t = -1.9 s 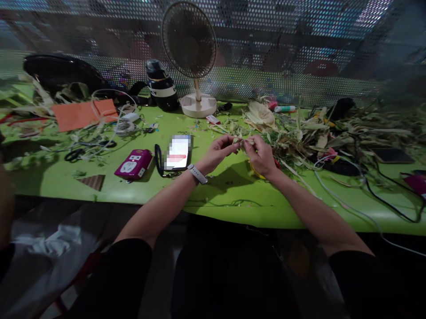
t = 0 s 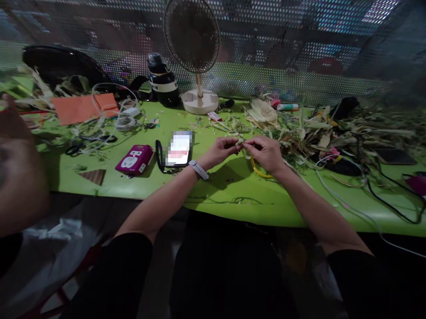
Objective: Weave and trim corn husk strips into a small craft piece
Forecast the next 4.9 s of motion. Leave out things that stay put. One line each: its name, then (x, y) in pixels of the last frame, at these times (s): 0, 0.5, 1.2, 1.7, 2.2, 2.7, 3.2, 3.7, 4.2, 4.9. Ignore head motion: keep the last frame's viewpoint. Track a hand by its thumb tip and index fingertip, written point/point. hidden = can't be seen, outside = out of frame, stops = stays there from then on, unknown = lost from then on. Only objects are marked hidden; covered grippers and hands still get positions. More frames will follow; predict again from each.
small woven corn husk piece: (242, 143) (243, 144) (242, 150) (240, 156) (239, 152) (240, 151) (240, 147) stops
left hand: (245, 150)/(244, 147) (246, 152)/(243, 148) (245, 158)/(239, 151) (244, 166)/(240, 159) (243, 158)/(241, 153) (248, 161)/(240, 156) (244, 151)/(240, 149) (242, 153)/(240, 151) (245, 151)/(240, 149) (245, 149)/(240, 150)
right hand: (243, 145)/(243, 148) (243, 147)/(249, 140) (241, 150)/(249, 141) (239, 159)/(246, 149) (239, 154)/(243, 151) (238, 150)/(245, 147) (242, 152)/(244, 144) (241, 149)/(244, 145) (242, 148)/(244, 147) (246, 148)/(246, 147)

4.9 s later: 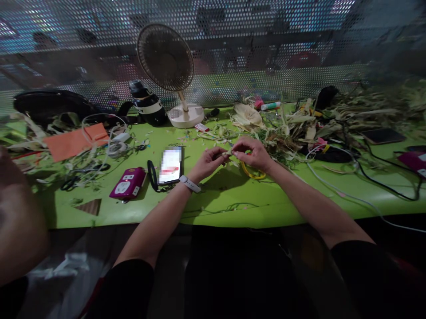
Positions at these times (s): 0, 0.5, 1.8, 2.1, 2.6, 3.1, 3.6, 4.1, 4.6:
small woven corn husk piece: (229, 154) (230, 154) (236, 164) (230, 151) (230, 156) (232, 155) (225, 144) (227, 153) (226, 161)
left hand: (232, 156)/(229, 157) (231, 155)/(229, 155) (236, 162)/(233, 164) (231, 150)/(229, 151) (231, 151)/(232, 156) (236, 155)/(231, 160) (227, 145)/(226, 152) (240, 159)/(233, 165) (242, 170)/(232, 174)
right hand: (233, 154)/(233, 154) (233, 148)/(235, 152) (233, 143)/(236, 155) (230, 146)/(240, 153) (229, 147)/(238, 154) (233, 139)/(241, 149) (228, 149)/(238, 158) (226, 154)/(225, 153) (222, 161)/(220, 164)

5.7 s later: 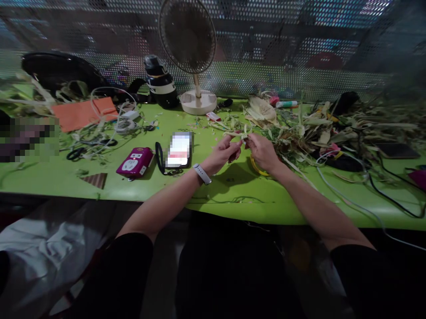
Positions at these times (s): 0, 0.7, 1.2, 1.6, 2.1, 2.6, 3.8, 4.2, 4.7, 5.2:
small woven corn husk piece: (243, 136) (246, 142) (246, 152) (247, 158) (246, 152) (246, 147) (238, 139) (237, 140) (243, 152) (241, 147)
left hand: (245, 141)/(244, 136) (245, 144)/(245, 144) (249, 153)/(246, 157) (253, 161)/(246, 162) (253, 154)/(241, 163) (245, 143)/(247, 147) (244, 139)/(239, 144) (243, 140)/(238, 149) (248, 157)/(239, 156) (242, 154)/(235, 155)
right hand: (245, 140)/(242, 144) (249, 134)/(250, 139) (247, 134)/(247, 141) (239, 145)/(237, 144) (242, 139)/(242, 141) (258, 125)/(258, 127) (241, 138)/(247, 148) (237, 137)/(244, 149) (239, 132)/(243, 149) (238, 137)/(244, 148)

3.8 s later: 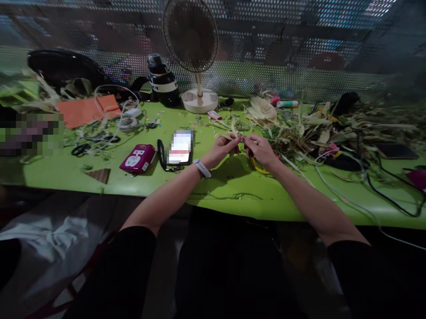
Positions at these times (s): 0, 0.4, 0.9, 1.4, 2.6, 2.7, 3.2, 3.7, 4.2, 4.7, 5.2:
small woven corn husk piece: (238, 137) (237, 138) (243, 150) (241, 146) (242, 151) (246, 148) (235, 145) (238, 145) (241, 140) (244, 143) (236, 138)
left hand: (244, 138)/(239, 143) (243, 139)/(238, 148) (248, 155)/(239, 154) (242, 153)/(235, 153) (244, 149)/(241, 152) (242, 147)/(241, 142) (240, 142)/(234, 136) (238, 141)/(232, 135) (239, 146)/(236, 147) (242, 148)/(236, 151) (234, 143)/(234, 140)
right hand: (241, 136)/(247, 147) (237, 135)/(244, 147) (239, 131)/(243, 148) (238, 135)/(244, 147) (243, 133)/(248, 145) (248, 130)/(251, 143) (236, 146)/(233, 147) (237, 147)/(236, 151) (240, 140)/(241, 141) (240, 134)/(247, 141) (244, 131)/(246, 145)

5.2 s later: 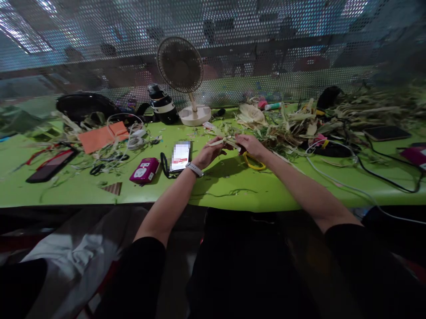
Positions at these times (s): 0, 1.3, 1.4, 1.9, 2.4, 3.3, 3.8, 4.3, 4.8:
small woven corn husk piece: (227, 141) (229, 151) (229, 150) (224, 149) (220, 147) (224, 139) (239, 133) (225, 137) (224, 139)
left hand: (225, 145)/(226, 143) (235, 153)/(234, 156) (235, 155)/(234, 157) (236, 152)/(229, 152) (232, 146)/(230, 142) (226, 142)/(226, 136) (198, 124)/(204, 133) (226, 136)/(229, 142) (228, 141)/(224, 142)
right hand: (232, 133)/(237, 146) (227, 138)/(228, 144) (227, 138)/(228, 145) (222, 152)/(218, 152) (234, 133)/(229, 132) (230, 139)/(235, 141) (242, 128)/(242, 129) (227, 140)/(231, 140) (227, 145)/(228, 146)

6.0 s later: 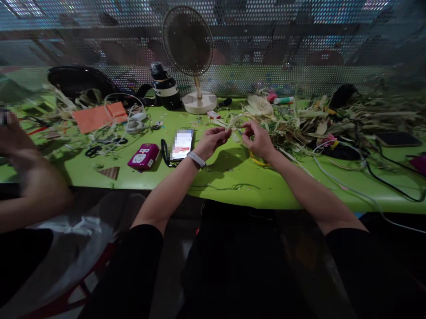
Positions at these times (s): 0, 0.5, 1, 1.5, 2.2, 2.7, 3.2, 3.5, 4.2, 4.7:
left hand: (231, 132)/(225, 131) (237, 141)/(231, 139) (237, 142)/(235, 139) (238, 138)/(234, 138) (239, 147)/(239, 145) (238, 137)/(234, 139) (237, 134)/(233, 134) (234, 132)/(230, 134) (240, 137)/(238, 134) (241, 142)/(235, 138)
right hand: (237, 135)/(237, 129) (237, 138)/(234, 138) (236, 135)/(238, 135) (236, 131)/(237, 131) (234, 139)/(234, 140) (237, 132)/(238, 135) (240, 126)/(242, 125) (241, 130)/(239, 126) (237, 133)/(237, 131) (236, 134)/(239, 122)

